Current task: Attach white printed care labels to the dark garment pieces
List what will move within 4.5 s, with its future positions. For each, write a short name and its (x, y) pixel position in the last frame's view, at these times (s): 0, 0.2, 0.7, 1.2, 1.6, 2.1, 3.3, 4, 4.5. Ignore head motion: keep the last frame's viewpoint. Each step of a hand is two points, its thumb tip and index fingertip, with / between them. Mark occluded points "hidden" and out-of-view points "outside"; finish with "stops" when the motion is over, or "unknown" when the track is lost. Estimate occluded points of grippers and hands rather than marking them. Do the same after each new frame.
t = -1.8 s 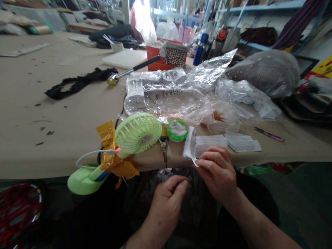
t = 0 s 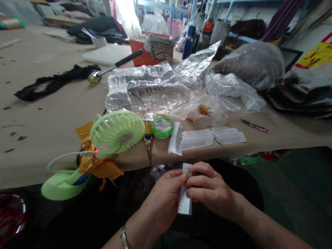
white care label set: (185, 191) (183, 190) (185, 191) (181, 193) (178, 194) (180, 205) (166, 203) (151, 178) (151, 174)
left hand: (195, 175)/(196, 174) (192, 174)/(193, 177) (192, 175)/(192, 178) (192, 180)/(195, 179) (185, 178)/(188, 180) (186, 183)/(193, 192) (173, 183)/(178, 193) (152, 179)/(159, 180) (149, 171)/(155, 174)
right hand: (194, 194)/(189, 196) (215, 163)/(214, 150) (232, 149)/(228, 145) (190, 202)/(184, 206) (184, 202)/(179, 207) (194, 190)/(187, 171) (176, 182)/(172, 172) (155, 174)/(155, 179) (155, 169)/(155, 173)

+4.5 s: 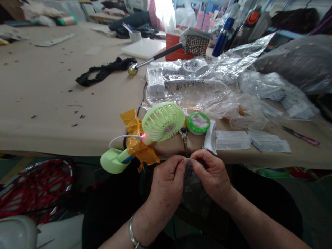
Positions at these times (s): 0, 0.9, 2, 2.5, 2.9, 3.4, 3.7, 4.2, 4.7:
white care label set: hidden hidden (210, 176) (215, 183) (221, 190) (221, 191) (220, 193) (222, 192) (215, 189)
left hand: (186, 162)/(190, 166) (186, 169)/(188, 162) (217, 165)/(218, 168) (218, 171)/(223, 175) (224, 175)/(231, 179) (229, 176)/(231, 179) (228, 177)/(227, 182) (228, 177)/(230, 182) (223, 176)/(228, 178)
right hand: (192, 161)/(191, 165) (217, 163)/(214, 157) (231, 162)/(228, 153) (239, 160)/(234, 159) (231, 195)/(226, 197) (239, 189)/(234, 184) (265, 159)/(267, 145) (277, 166)/(276, 163) (221, 197)/(215, 202)

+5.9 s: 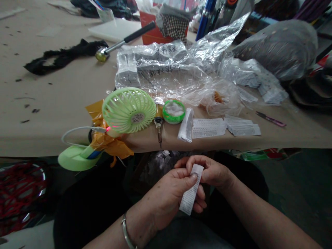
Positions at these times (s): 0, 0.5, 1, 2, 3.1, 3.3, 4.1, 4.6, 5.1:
white care label set: (191, 190) (180, 184) (168, 182) (161, 155) hidden hidden hidden hidden hidden
white care label set: hidden hidden hidden hidden hidden (188, 131) (188, 163) (188, 168) (192, 172)
left hand: (201, 174)/(204, 188) (189, 169)/(192, 177) (176, 168)/(180, 184) (158, 153)/(163, 155) (168, 164)/(169, 161) (174, 164)/(178, 164) (192, 152)/(194, 157) (194, 156)/(197, 158) (202, 157)/(205, 160)
right hand: (199, 182)/(191, 171) (189, 171)/(182, 159) (174, 162)/(176, 166) (166, 151)/(165, 154) (192, 144)/(187, 138) (193, 143)/(190, 144) (204, 155)/(201, 146) (212, 146)/(208, 145) (196, 175)/(192, 178)

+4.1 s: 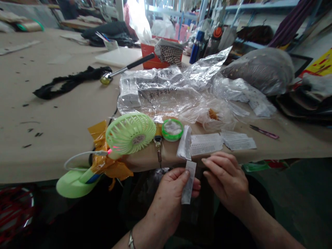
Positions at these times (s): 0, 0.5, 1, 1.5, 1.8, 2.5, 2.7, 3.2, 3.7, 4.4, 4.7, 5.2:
white care label set: (189, 182) (190, 188) (194, 192) (195, 194) (195, 195) (188, 195) (186, 195) (185, 197) (186, 211) (186, 218) (181, 210) (179, 210)
left hand: (192, 170)/(195, 175) (194, 174)/(198, 176) (203, 176)/(206, 178) (201, 179)/(200, 183) (202, 180)/(201, 184) (195, 182)/(195, 181) (194, 183)/(191, 183) (192, 182)/(194, 187) (195, 193)/(199, 202) (198, 203)/(200, 217) (191, 196)/(195, 203) (189, 194)/(192, 203)
right hand: (204, 173)/(201, 164) (211, 163)/(207, 162) (198, 196)/(194, 199) (233, 158)/(234, 145) (241, 156)/(236, 150) (193, 203)/(186, 205) (192, 209)/(185, 210) (195, 201)/(192, 192) (189, 185)/(191, 189) (192, 211)/(180, 196) (189, 196)/(181, 180) (186, 189)/(183, 180)

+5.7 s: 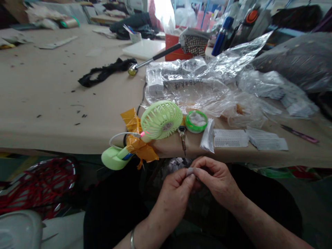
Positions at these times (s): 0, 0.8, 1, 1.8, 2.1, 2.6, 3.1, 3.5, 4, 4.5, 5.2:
white care label set: (190, 172) (185, 162) (185, 163) (181, 173) hidden hidden hidden hidden hidden hidden hidden
white care label set: hidden hidden hidden hidden hidden hidden (212, 154) (209, 172) (209, 174) (215, 179) (210, 183)
left hand: (197, 174)/(201, 183) (183, 160)/(188, 164) (182, 159)/(187, 163) (180, 167)/(185, 169) (180, 170)/(184, 167) (192, 176)/(195, 176) (211, 158)/(217, 164) (213, 162)/(214, 165) (215, 167)/(215, 166) (221, 169)/(222, 171) (218, 170)/(214, 174)
right hand: (195, 169)/(195, 175) (188, 158)/(186, 161) (188, 156)/(186, 160) (203, 162)/(200, 163) (202, 130)/(199, 122) (214, 157)/(212, 150) (221, 173)/(218, 177) (229, 157)/(224, 147) (231, 150)/(227, 151) (236, 156)/(229, 149) (224, 130)/(225, 134)

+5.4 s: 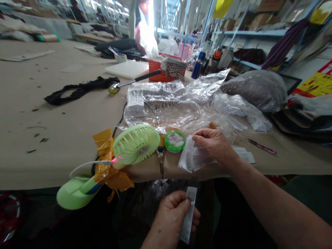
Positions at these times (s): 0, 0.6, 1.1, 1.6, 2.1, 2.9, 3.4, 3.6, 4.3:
white care label set: (188, 214) (190, 217) (191, 217) (196, 211) (197, 214) (198, 213) (189, 215) (189, 215) (190, 221)
left hand: (195, 197)/(193, 202) (198, 203)/(194, 209) (198, 199)/(198, 203) (203, 196)/(207, 198) (207, 198)/(205, 200) (205, 197)/(206, 202) (197, 199)/(196, 200) (197, 200)/(196, 200) (196, 203)/(202, 212)
right hand: (193, 137)/(193, 141) (204, 165)/(199, 159) (214, 173)/(209, 173) (200, 220)/(197, 225) (207, 222)/(202, 220) (241, 182)/(237, 179) (196, 226)/(189, 230) (195, 225)/(189, 229) (195, 199)/(196, 203)

